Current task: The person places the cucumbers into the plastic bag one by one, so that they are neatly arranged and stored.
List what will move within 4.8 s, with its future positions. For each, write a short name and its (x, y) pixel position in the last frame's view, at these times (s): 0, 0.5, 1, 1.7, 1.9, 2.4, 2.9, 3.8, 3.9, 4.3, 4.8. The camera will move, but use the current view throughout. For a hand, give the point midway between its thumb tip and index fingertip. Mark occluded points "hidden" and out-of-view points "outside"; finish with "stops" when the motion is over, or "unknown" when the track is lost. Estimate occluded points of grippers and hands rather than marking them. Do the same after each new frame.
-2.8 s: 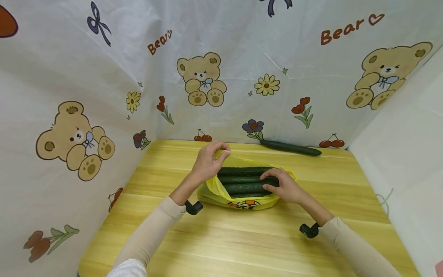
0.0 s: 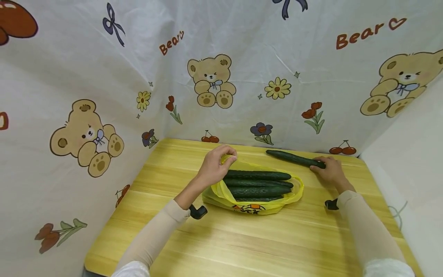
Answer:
long tapered dark green cucumber: (296, 158) (296, 159) (301, 161) (309, 165) (310, 167) (309, 173) (286, 178) (255, 181) (253, 181) stops
right hand: (316, 163) (317, 163) (322, 164) (332, 170) (335, 172) (334, 179) (312, 180) (274, 179) (271, 180) (264, 180) (268, 179)

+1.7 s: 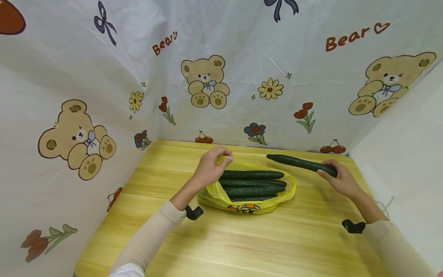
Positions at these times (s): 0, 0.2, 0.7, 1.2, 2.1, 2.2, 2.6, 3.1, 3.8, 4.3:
long tapered dark green cucumber: (302, 164) (303, 166) (302, 171) (281, 176) (250, 180) (248, 180) (244, 181) (245, 182) stops
right hand: (323, 168) (326, 170) (325, 177) (305, 179) (268, 178) (266, 179) (258, 179) (262, 178) (289, 176) (295, 174)

